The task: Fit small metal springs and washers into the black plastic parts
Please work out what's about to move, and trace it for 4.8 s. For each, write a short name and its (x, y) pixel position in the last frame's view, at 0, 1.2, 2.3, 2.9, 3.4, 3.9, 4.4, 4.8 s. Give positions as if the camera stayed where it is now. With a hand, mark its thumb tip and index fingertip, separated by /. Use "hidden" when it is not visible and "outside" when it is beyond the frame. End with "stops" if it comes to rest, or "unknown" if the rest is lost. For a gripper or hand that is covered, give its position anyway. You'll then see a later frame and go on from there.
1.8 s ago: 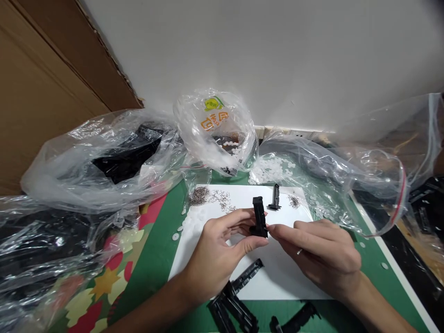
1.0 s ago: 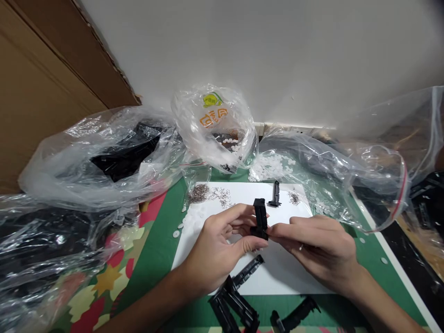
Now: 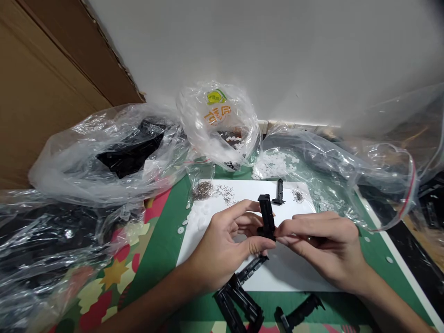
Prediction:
black plastic part: (267, 216) (268, 219) (263, 215) (265, 228) (257, 223) (266, 220) (257, 225) (255, 226)
left hand: (284, 246)/(272, 225) (286, 255)/(271, 222) (285, 246)/(264, 218) (270, 232)/(266, 211) (267, 220)/(259, 225) (264, 226)/(274, 214) (265, 223)/(268, 230) (267, 224)/(270, 234)
right hand: (285, 237)/(280, 250) (277, 234)/(273, 232) (272, 235)/(268, 225) (272, 230)/(272, 229) (274, 233)/(273, 227) (278, 223)/(277, 221) (268, 229)/(267, 227) (270, 229)/(267, 230)

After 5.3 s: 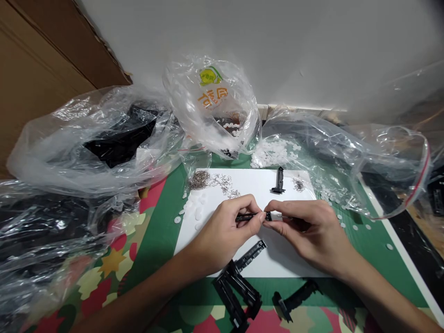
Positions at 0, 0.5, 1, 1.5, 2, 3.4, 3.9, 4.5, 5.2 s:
black plastic part: (253, 217) (256, 214) (257, 210) (261, 212) (259, 212) (261, 213) (242, 202) (262, 247) (282, 287)
thin metal pick tool: (279, 216) (298, 199) (317, 180) (314, 205) (302, 209) (298, 198) hidden hidden hidden
left hand: (266, 213)/(258, 227) (265, 212)/(270, 216) (258, 210)/(258, 213) (262, 213)/(258, 219) (260, 213)/(263, 217) (264, 216)/(263, 219) (252, 204)/(256, 208) (282, 247)/(271, 267) (293, 303)/(289, 305)
right hand: (269, 220)/(266, 224) (270, 214)/(268, 212) (304, 182)/(287, 190) (293, 199)/(276, 205) (283, 208)/(271, 215) (280, 199)/(275, 217) (324, 167)/(325, 196) (259, 193)/(259, 197) (239, 201)/(236, 202)

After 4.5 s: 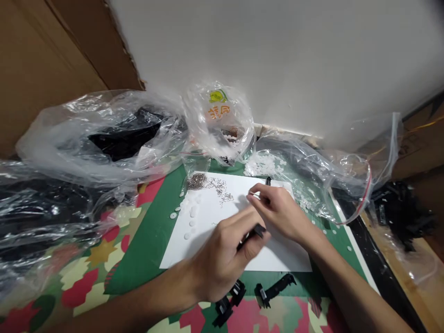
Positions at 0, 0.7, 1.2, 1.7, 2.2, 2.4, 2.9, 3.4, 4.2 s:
black plastic part: (251, 235) (264, 273) (237, 225) (212, 186) (221, 194) (220, 193) (231, 194) (230, 213) (232, 212)
thin metal pick tool: hidden hidden hidden (259, 182) (260, 188) (255, 191) (265, 197) (275, 203) hidden
left hand: (267, 234)/(257, 251) (272, 286)/(269, 288) (259, 224)/(251, 250) (223, 178)/(222, 196) (237, 185)/(232, 199) (240, 187)/(233, 200) (244, 191)/(238, 208) (239, 198)/(247, 215) (243, 197)/(242, 217)
right hand: (250, 197)/(250, 201) (231, 204)/(229, 204) (231, 196)/(231, 202) (236, 184)/(235, 188) (240, 190)/(237, 191) (246, 193)/(243, 187) (248, 203)/(241, 202) (254, 197)/(248, 202) (251, 207)/(249, 211)

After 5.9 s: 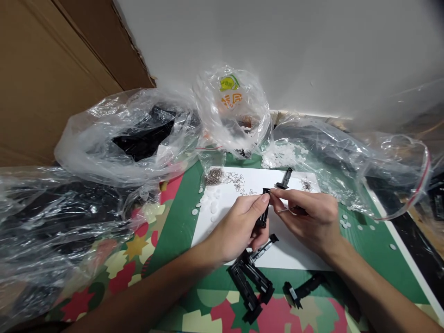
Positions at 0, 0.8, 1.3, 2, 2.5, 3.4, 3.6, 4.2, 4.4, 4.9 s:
black plastic part: (264, 210) (263, 209) (264, 210) (261, 213) (263, 221) (265, 226) (264, 227) (265, 233) (266, 233) (269, 223)
left hand: (273, 194)/(272, 221) (272, 192)/(271, 222) (271, 191)/(273, 223) (269, 194)/(258, 228) (284, 206)/(263, 237) (289, 212)/(264, 244) (289, 212)/(263, 245) (286, 215)/(261, 251) (287, 214)/(261, 251) (293, 211)/(262, 247)
right hand: (279, 196)/(271, 201) (277, 196)/(271, 199) (275, 193)/(271, 200) (276, 205)/(267, 192) (279, 208)/(273, 198) (284, 208)/(275, 197) (283, 207)/(275, 198) (285, 213)/(276, 201) (286, 213)/(277, 201) (284, 209)/(282, 200)

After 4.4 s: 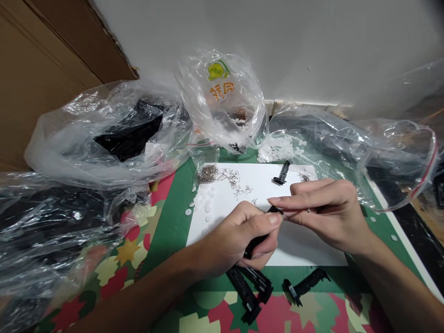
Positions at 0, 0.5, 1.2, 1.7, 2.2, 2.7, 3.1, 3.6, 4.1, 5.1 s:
black plastic part: (261, 236) (264, 226) (262, 210) (264, 213) (264, 212) (264, 211) (264, 225) (264, 199) (268, 203) (269, 202)
thin metal pick tool: (302, 211) (305, 203) (320, 196) (322, 198) (324, 198) (322, 195) (311, 201) (303, 188) (298, 179) (292, 184)
left hand: (283, 215)/(255, 256) (289, 212)/(257, 252) (281, 206)/(258, 245) (279, 209)/(256, 248) (280, 208)/(257, 249) (279, 203)/(260, 246) (283, 225)/(268, 250) (263, 206)/(268, 199) (258, 211)/(265, 213) (256, 209)/(261, 215)
right hand: (283, 213)/(271, 201) (280, 209)/(277, 199) (276, 211)/(283, 209) (279, 209)/(284, 214) (279, 209)/(282, 211) (277, 207)/(284, 210) (278, 213)/(276, 205) (306, 168)/(289, 179) (290, 179)/(285, 200) (281, 188)/(281, 206)

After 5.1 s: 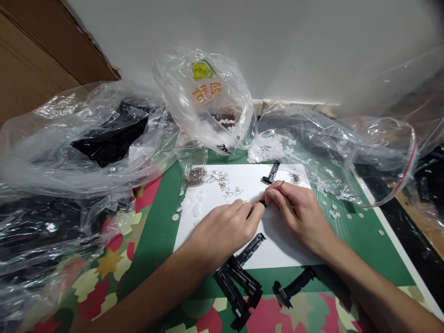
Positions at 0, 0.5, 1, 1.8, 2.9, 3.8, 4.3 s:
black plastic part: (258, 204) (261, 203) (260, 208) outside hidden hidden hidden
black plastic part: (296, 286) (296, 286) (296, 286) (296, 286) (302, 283) (268, 210) (264, 207)
thin metal pick tool: (280, 186) (282, 184) (298, 181) hidden (332, 288) hidden hidden
left hand: (246, 212)/(252, 218) (253, 211)/(254, 216) (262, 214)/(259, 210) (251, 196)/(252, 204) (257, 203)/(261, 211) (274, 214)/(271, 210) (266, 211)/(268, 209)
right hand: (269, 190)/(270, 208) (273, 188)/(272, 208) (288, 183)/(284, 205) outside (307, 281)/(300, 276) (304, 205)/(301, 208) (298, 199)/(299, 204)

